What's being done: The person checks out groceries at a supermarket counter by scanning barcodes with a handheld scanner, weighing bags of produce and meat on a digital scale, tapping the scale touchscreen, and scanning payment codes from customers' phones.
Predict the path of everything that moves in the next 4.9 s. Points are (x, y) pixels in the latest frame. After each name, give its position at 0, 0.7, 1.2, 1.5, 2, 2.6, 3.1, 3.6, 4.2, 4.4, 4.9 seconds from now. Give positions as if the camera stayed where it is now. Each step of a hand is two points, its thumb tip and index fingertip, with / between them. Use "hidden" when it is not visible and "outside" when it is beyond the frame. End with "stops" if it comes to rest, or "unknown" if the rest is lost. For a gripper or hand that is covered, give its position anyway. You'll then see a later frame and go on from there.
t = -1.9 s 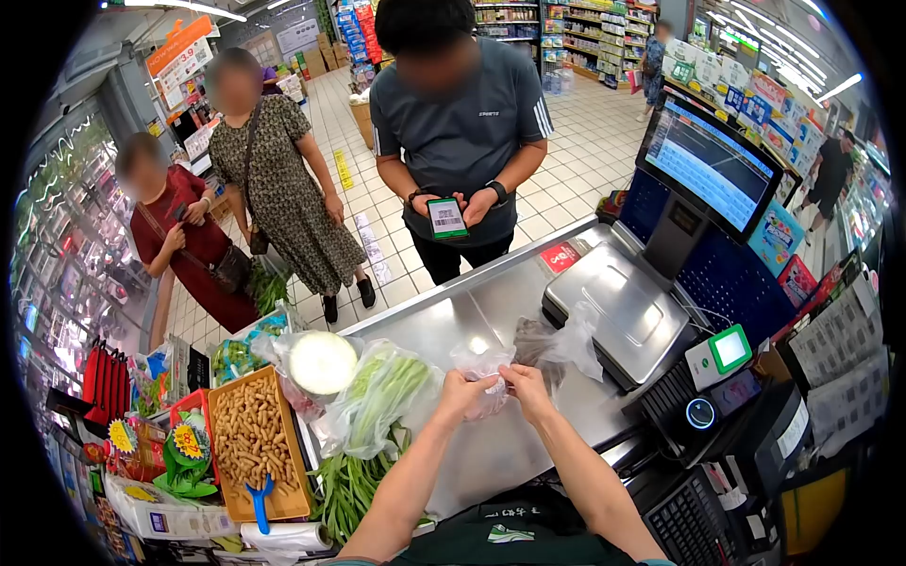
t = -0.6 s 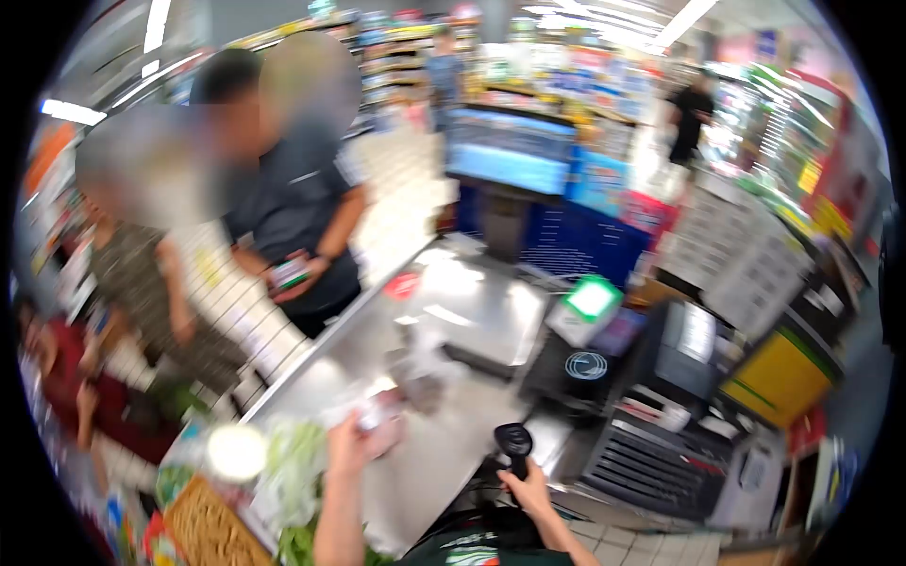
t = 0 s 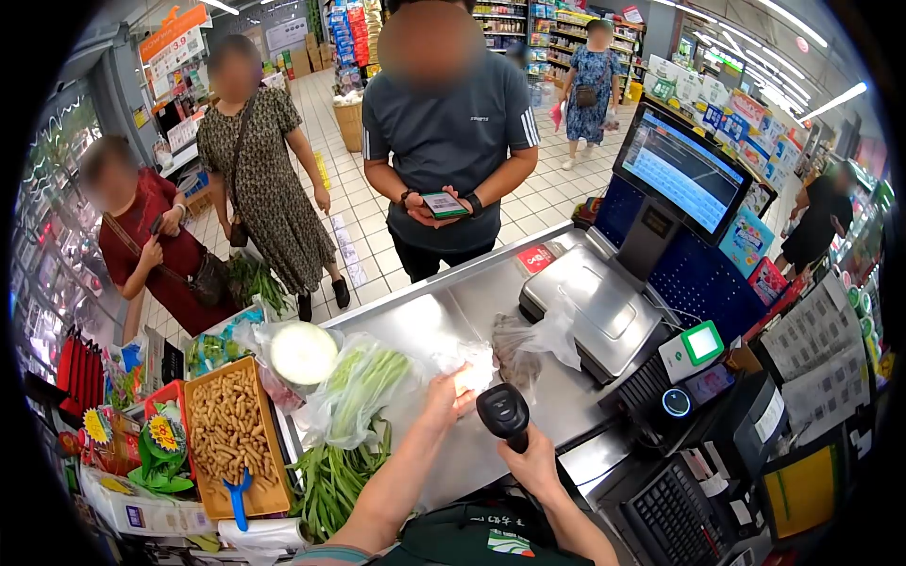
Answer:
clear bag of pink meat: (467, 372) (469, 372) (470, 376) (474, 375) (472, 374) (529, 320) (617, 268) (616, 288) (619, 293) (620, 293) (627, 277)
black handheld barcode scanner: (505, 416) (512, 424) (514, 416) (523, 417) (594, 431) (615, 452) stops
left hand: (468, 366)/(471, 365) (470, 368)/(472, 366) (478, 369)/(481, 367) (482, 372)/(483, 372) (472, 365)/(479, 368) (486, 264)/(498, 275) (606, 240)/(604, 245) (607, 272)/(603, 284) (617, 283)/(611, 288) (614, 281)/(606, 285) (494, 319)/(494, 314)
right hand: (502, 442)/(511, 431) (509, 452)/(519, 439) (514, 442)/(525, 432) (524, 443)/(530, 429) (577, 450)/(585, 445) (609, 447)/(630, 448) (610, 430)/(631, 411) (690, 272)/(703, 257) (673, 219)/(676, 208) (669, 218)/(673, 209) (690, 227)/(698, 209)

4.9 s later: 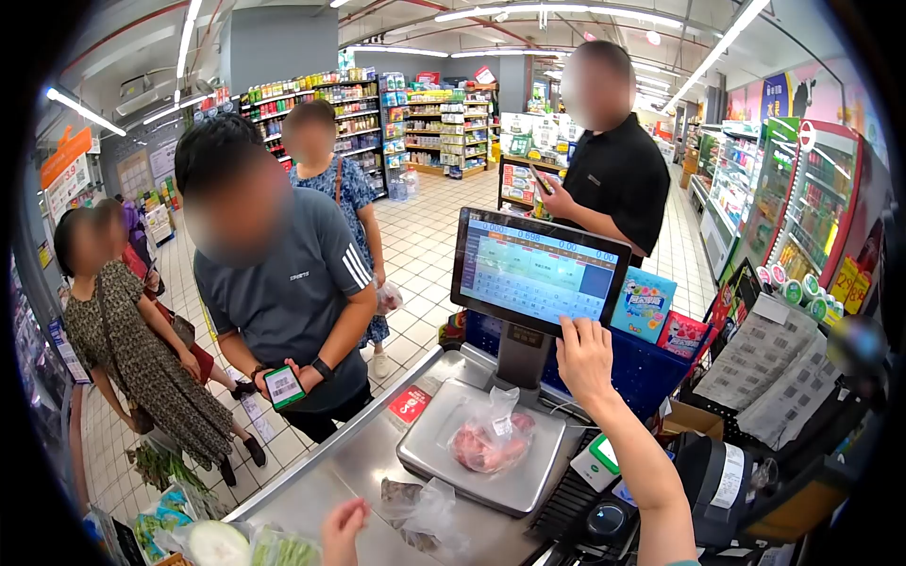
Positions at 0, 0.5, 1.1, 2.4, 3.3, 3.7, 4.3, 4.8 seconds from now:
clear bag of pink meat: (491, 439) (491, 439) (479, 445) (355, 493) (352, 486) stops
clear bag of dark brown goods: (419, 512) (419, 512) (419, 512) (388, 519) (377, 517) stops
left hand: (361, 514)/(364, 503) outside (431, 548)/(390, 515) (385, 527)/(368, 512) outside outside outside (544, 561)/(540, 546)
right hand: (561, 343)/(564, 321) (554, 330)/(563, 292) (496, 434)/(499, 432) outside/(480, 563) outside unknown

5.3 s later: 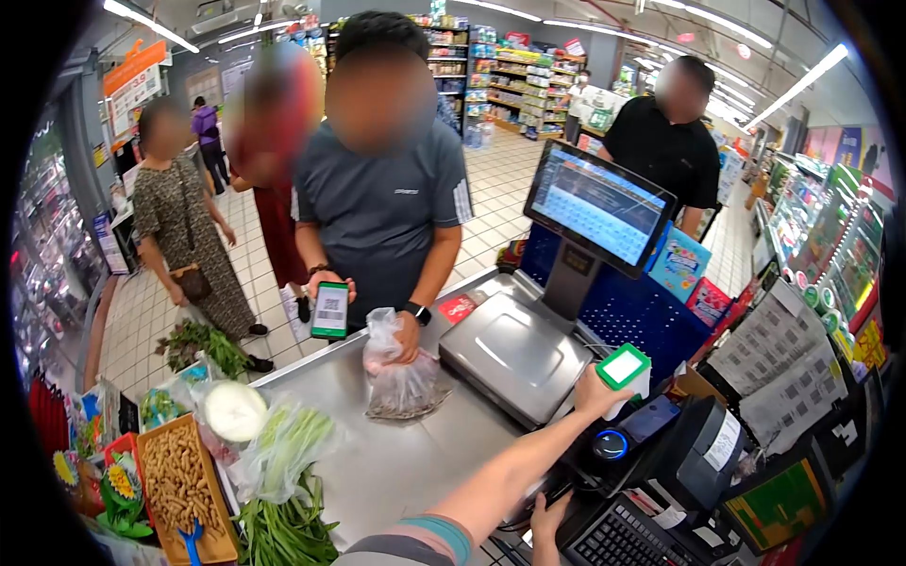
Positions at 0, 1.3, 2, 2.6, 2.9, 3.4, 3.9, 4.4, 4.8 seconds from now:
green and white payment code reader: (621, 376) (483, 358) (535, 365) (630, 383) stops
left hand: (630, 395)/(601, 366) (484, 373)/(463, 349) (539, 383)/(516, 354) (624, 401)/(597, 356) (560, 517)/(546, 538) outside outside outside outside
right hand: (536, 497)/(573, 487) (538, 493)/(573, 486) (536, 493)/(570, 488) outside outside outside outside outside outside

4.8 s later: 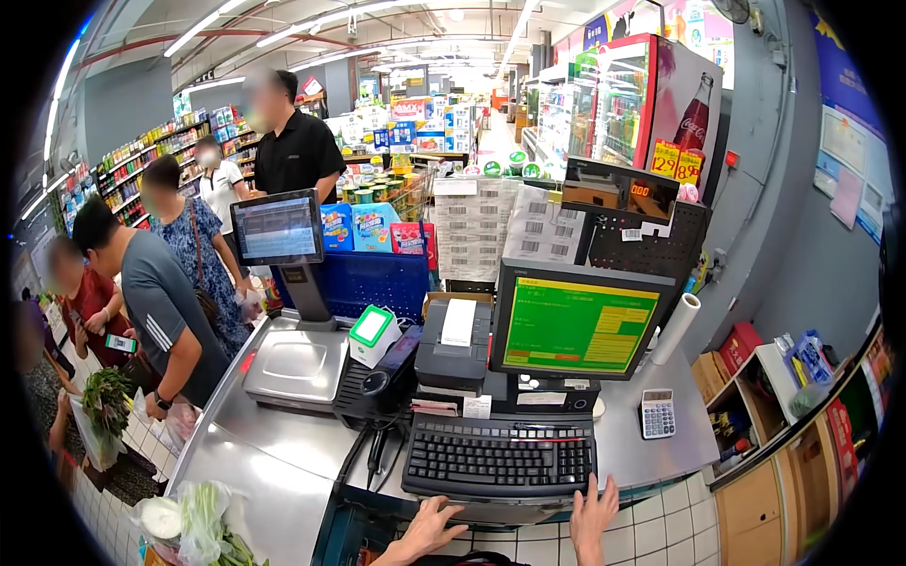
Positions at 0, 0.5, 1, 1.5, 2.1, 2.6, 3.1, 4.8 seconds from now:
long green vegetable bunch in a clear bag: (210, 525) (210, 525) (210, 525) (210, 525) (210, 525) (210, 525) (183, 528) hidden
cash drawer: (498, 511) (498, 511) (491, 519) (473, 517) hidden hidden hidden hidden
left hand: (465, 528)/(461, 508) (440, 527)/(431, 516) (432, 438)/(417, 425) (408, 514)/(396, 497) (315, 553)/(303, 545) (259, 504)/(247, 488) (217, 525)/(180, 511) unknown
right hand: (583, 496)/(606, 475) (522, 542)/(529, 536) (517, 560)/(522, 560) (512, 517)/(519, 507) (364, 494)/(358, 481) (361, 482)/(363, 469) (329, 505)/(329, 497) unknown

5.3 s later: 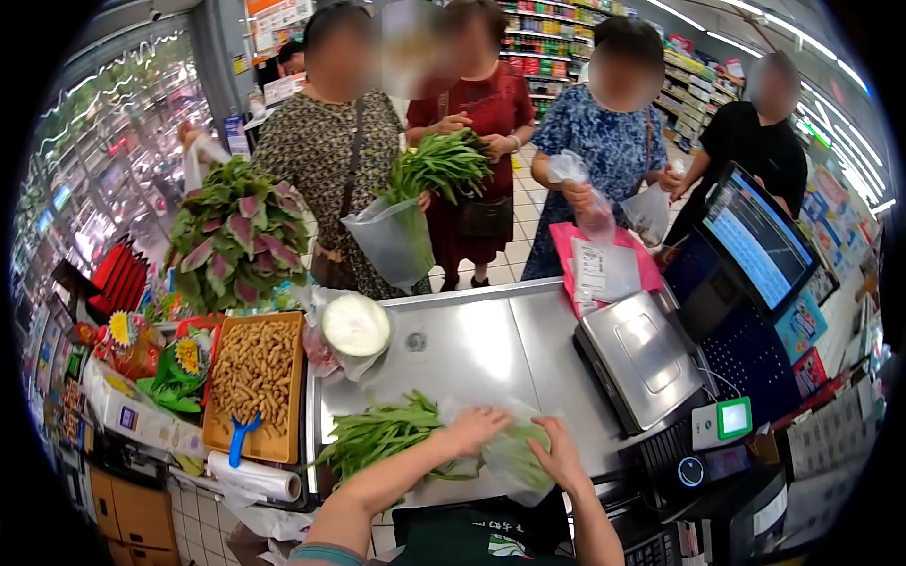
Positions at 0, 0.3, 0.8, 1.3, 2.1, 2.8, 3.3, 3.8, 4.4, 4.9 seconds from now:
long green vegetable bunch in a clear bag: (453, 443) (467, 430) (460, 430) (455, 433) (466, 424) (502, 416) (527, 409) (495, 413) (633, 389) (633, 389)
clear bag of red-purple produce: (589, 208) (589, 208) (589, 208) (589, 208) (674, 336) (658, 346) (654, 346) (657, 345) (567, 401) (529, 420)
left hand: (479, 444)/(508, 414) (497, 441)/(539, 420) (511, 456)/(532, 420) (473, 467)/(501, 416) (476, 463)/(493, 408) unknown
right hand: (529, 442)/(537, 421) (533, 440)/(558, 415) (565, 396)/(585, 388) (632, 383)/(649, 373) (634, 376)/(656, 349) unknown

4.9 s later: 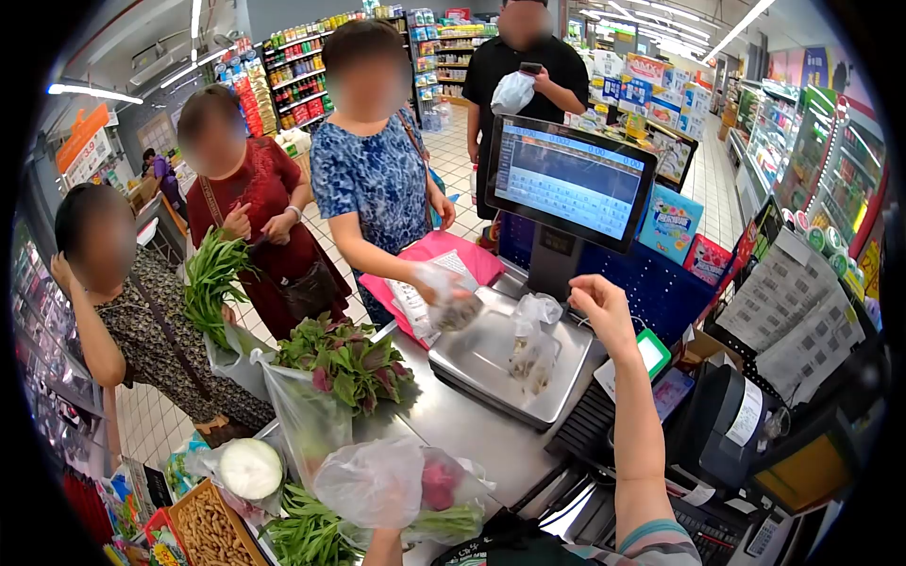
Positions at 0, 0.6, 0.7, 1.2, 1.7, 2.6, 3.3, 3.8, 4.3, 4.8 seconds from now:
clear bag of red-purple produce: (425, 484) (402, 475) (392, 477) (376, 476) (394, 492) hidden hidden hidden hidden hidden
clear bag of pale ginger pieces: (532, 350) (532, 350) (532, 350) (532, 350) (532, 350) (440, 443) hidden hidden hidden hidden
left hand: (415, 482)/(405, 463) (414, 477)/(402, 459) (413, 476)/(401, 458) (410, 478)/(399, 459) (406, 483)/(394, 463) (439, 427)/(427, 403) unknown
right hand: (575, 287)/(572, 280) (524, 238)/(523, 224) (514, 219)/(511, 199) (509, 208)/(505, 164) (533, 355)/(571, 319) (427, 421)/(421, 407) (575, 342)/(573, 337) (542, 251)/(543, 247) (523, 203)/(523, 177) (508, 295)/(527, 260)

